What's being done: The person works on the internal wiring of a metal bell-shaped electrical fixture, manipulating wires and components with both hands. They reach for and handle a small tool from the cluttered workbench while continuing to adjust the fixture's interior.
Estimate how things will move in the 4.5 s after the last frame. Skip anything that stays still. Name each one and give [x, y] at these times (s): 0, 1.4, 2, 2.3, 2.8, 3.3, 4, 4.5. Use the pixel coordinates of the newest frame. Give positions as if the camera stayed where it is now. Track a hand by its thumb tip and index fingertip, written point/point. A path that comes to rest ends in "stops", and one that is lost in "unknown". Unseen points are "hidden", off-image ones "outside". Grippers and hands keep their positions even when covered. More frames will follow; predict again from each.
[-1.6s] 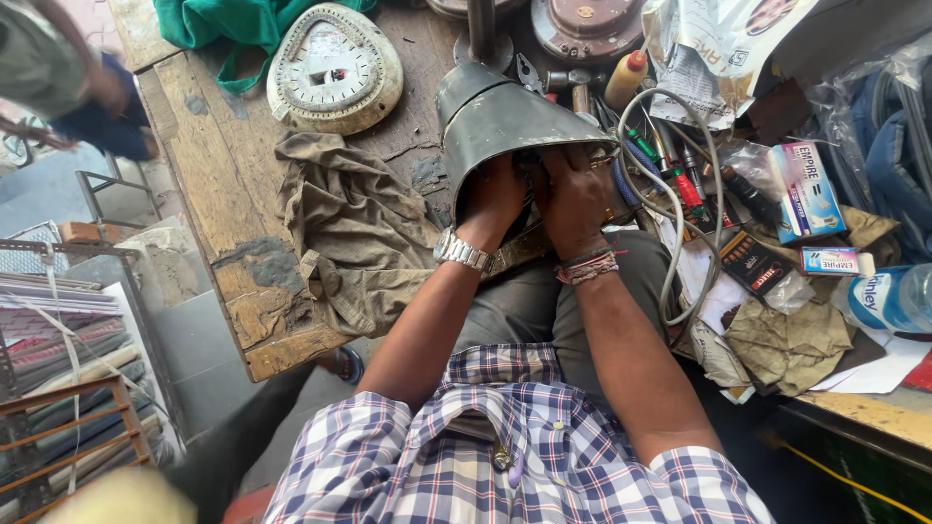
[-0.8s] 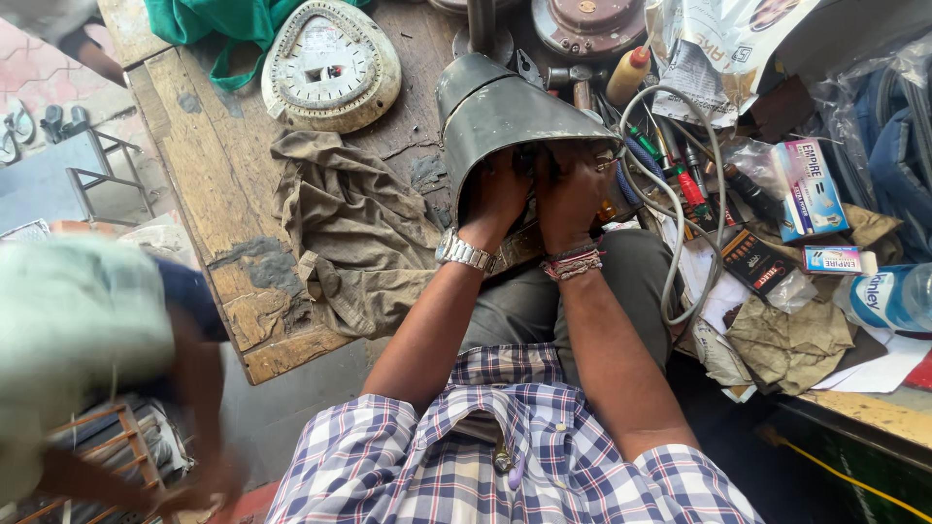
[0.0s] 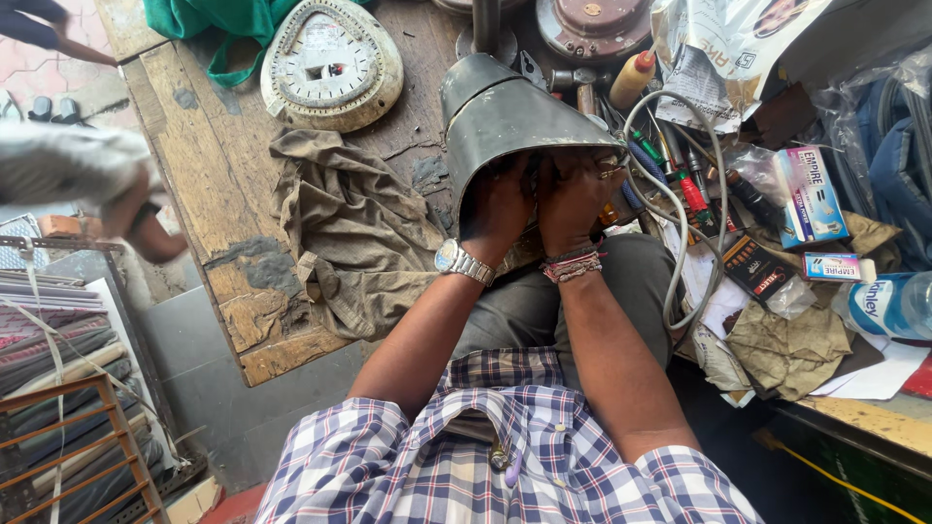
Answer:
dark grey bell-shaped fixture with wiring: [521, 135] [528, 157] [529, 161] [528, 163] [526, 165] [520, 167] stops
left hand: [528, 179]/[531, 148] [535, 200]/[536, 169] [533, 208]/[534, 183] [528, 205]/[529, 171] [525, 202]/[527, 175] [522, 203]/[521, 175] [519, 206]/[517, 175] [515, 210]/[518, 181]
right hand: [544, 157]/[549, 155] [547, 180]/[552, 168] [549, 185]/[556, 176] [550, 184]/[556, 177] [545, 190]/[552, 184] [540, 195]/[546, 187] [542, 193]/[548, 181] [536, 194]/[541, 189]

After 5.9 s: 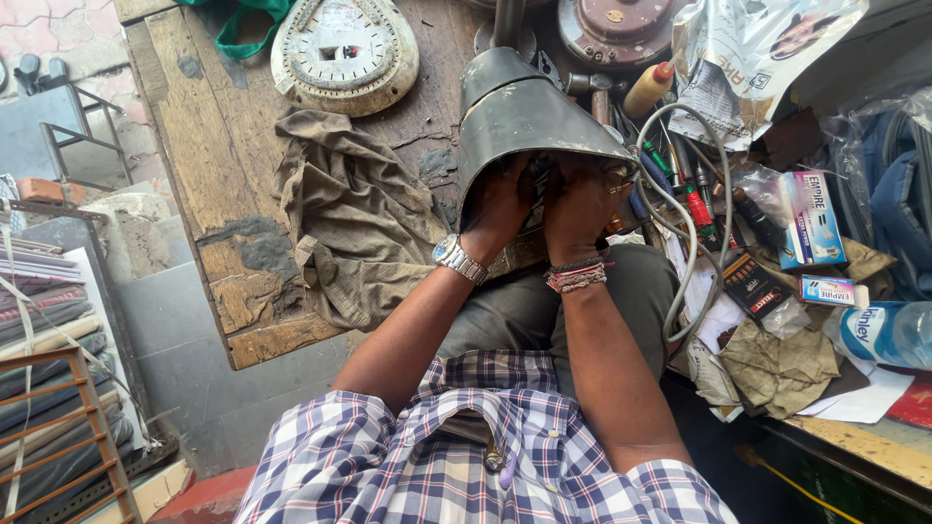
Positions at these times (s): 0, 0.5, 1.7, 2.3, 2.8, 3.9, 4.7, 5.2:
dark grey bell-shaped fixture with wiring: [534, 134] [530, 135] [545, 138] [546, 135] [546, 133] [541, 131] [529, 122] [512, 105]
left hand: [529, 181]/[530, 148] [525, 175]/[525, 146] [557, 165]/[559, 146] [554, 163]/[556, 149] [554, 159]/[555, 147] [538, 162]/[530, 142] [519, 143]/[520, 123] [511, 124]/[511, 112]
right hand: [553, 171]/[561, 154] [552, 181]/[557, 160] [567, 163]/[578, 157] [573, 163]/[574, 155] [572, 161]/[572, 151] [562, 164]/[574, 152] [539, 150]/[558, 129] [524, 134]/[538, 115]

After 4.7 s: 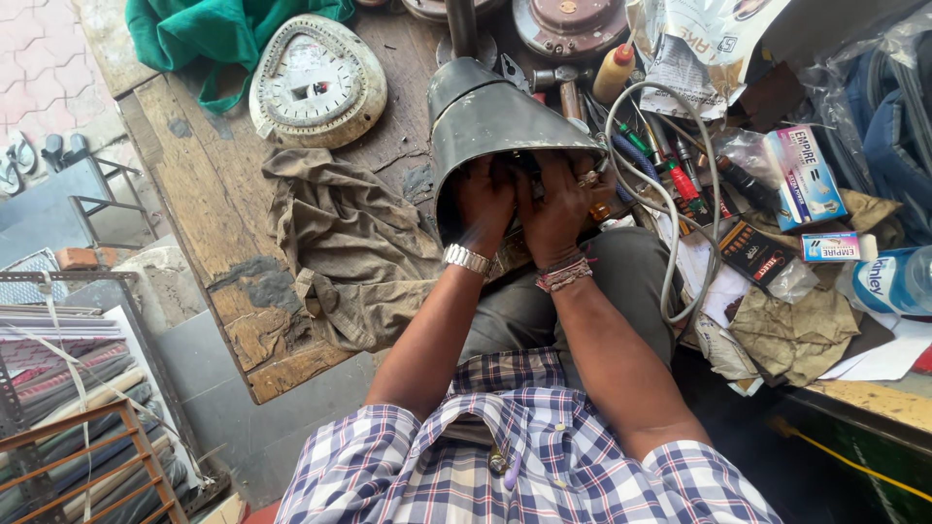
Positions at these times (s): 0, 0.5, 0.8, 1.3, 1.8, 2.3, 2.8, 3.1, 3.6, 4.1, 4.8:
dark grey bell-shaped fixture with wiring: [508, 140] [487, 126] [490, 127] [490, 126] [486, 127] [477, 128] [478, 138] [470, 157] [415, 120] [399, 116] [421, 127]
left hand: [503, 161]/[501, 141] [491, 144]/[490, 131] [494, 143]/[492, 131] [497, 141]/[496, 128] [496, 141]/[491, 125] [478, 145]/[472, 128] [418, 221]/[374, 169] [384, 198]/[362, 152] [305, 141]/[302, 115] [306, 61]/outside [369, 176]/[291, 83]
right hand: [520, 168]/[536, 144] [500, 155]/[512, 134] [504, 150]/[513, 136] [510, 146]/[516, 135] [508, 151]/[513, 137] [600, 159]/[612, 155] [589, 153]/[591, 121] [578, 140]/[585, 107] [558, 40]/[578, 0] [542, 52]/[557, 37] [495, 1]/outside

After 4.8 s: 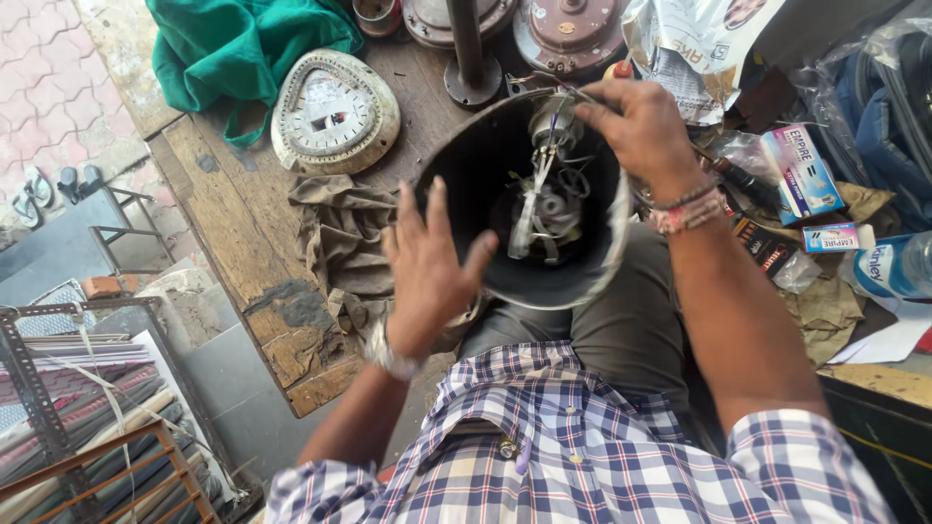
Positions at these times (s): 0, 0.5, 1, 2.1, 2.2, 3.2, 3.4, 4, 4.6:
dark grey bell-shaped fixture with wiring: [523, 199] [542, 192] [544, 174] [517, 103] [513, 79] [516, 63] [515, 62] [521, 45] [523, 37]
left hand: [488, 237]/[434, 177] [519, 173]/[520, 155] [504, 136]/[529, 148] [485, 89]/[491, 89] [481, 74]/[485, 67] [490, 72]/[499, 58] [489, 66]/[499, 50] [493, 50]/[502, 39] [495, 42]/[508, 33]
right hand: [575, 109]/[580, 92] [551, 133]/[548, 121] [540, 142]/[519, 132] [498, 61]/[487, 51] [487, 36]/[472, 22] [494, 18]/[472, 4] [496, 28]/[488, 17] [504, 1]/[513, 3] outside/[513, 8]

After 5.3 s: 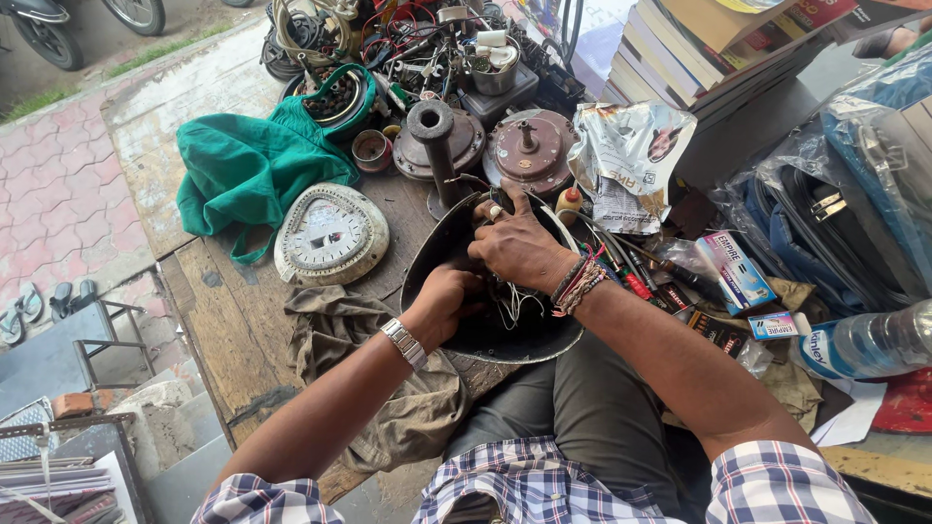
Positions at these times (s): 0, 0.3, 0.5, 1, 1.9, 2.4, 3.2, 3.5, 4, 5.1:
left hand: [478, 278]/[487, 270] [480, 276]/[485, 272] [481, 275]/[485, 270] [479, 276]/[483, 275] [486, 273]/[490, 272] [484, 272]/[490, 267] [473, 262]/[475, 252] [489, 280]/[490, 259] [479, 268]/[486, 258] [485, 274]/[482, 266]
right hand: [488, 249]/[486, 260] [489, 246]/[487, 260] [491, 245]/[489, 259] [495, 246]/[492, 263] [496, 245]/[494, 253] [500, 243]/[494, 255] [516, 269]/[514, 259] [523, 259]/[521, 248] stops

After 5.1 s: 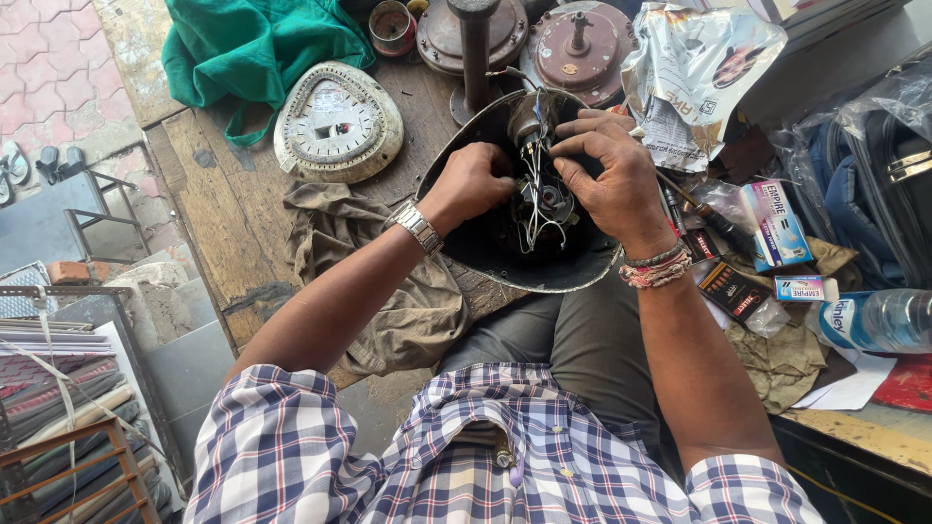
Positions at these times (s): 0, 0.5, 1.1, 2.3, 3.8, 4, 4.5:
left hand: [508, 185]/[505, 175] [500, 179]/[505, 164] [501, 175]/[511, 168] [516, 173]/[520, 177] [429, 199]/[428, 182] [445, 210]/[428, 181] [453, 123]/[442, 96]
right hand: [557, 164]/[557, 153] [558, 162]/[558, 152] [559, 164]/[558, 152] [559, 164]/[560, 151] [579, 148]/[604, 105] [573, 157]/[595, 114] [594, 203]/[627, 158]

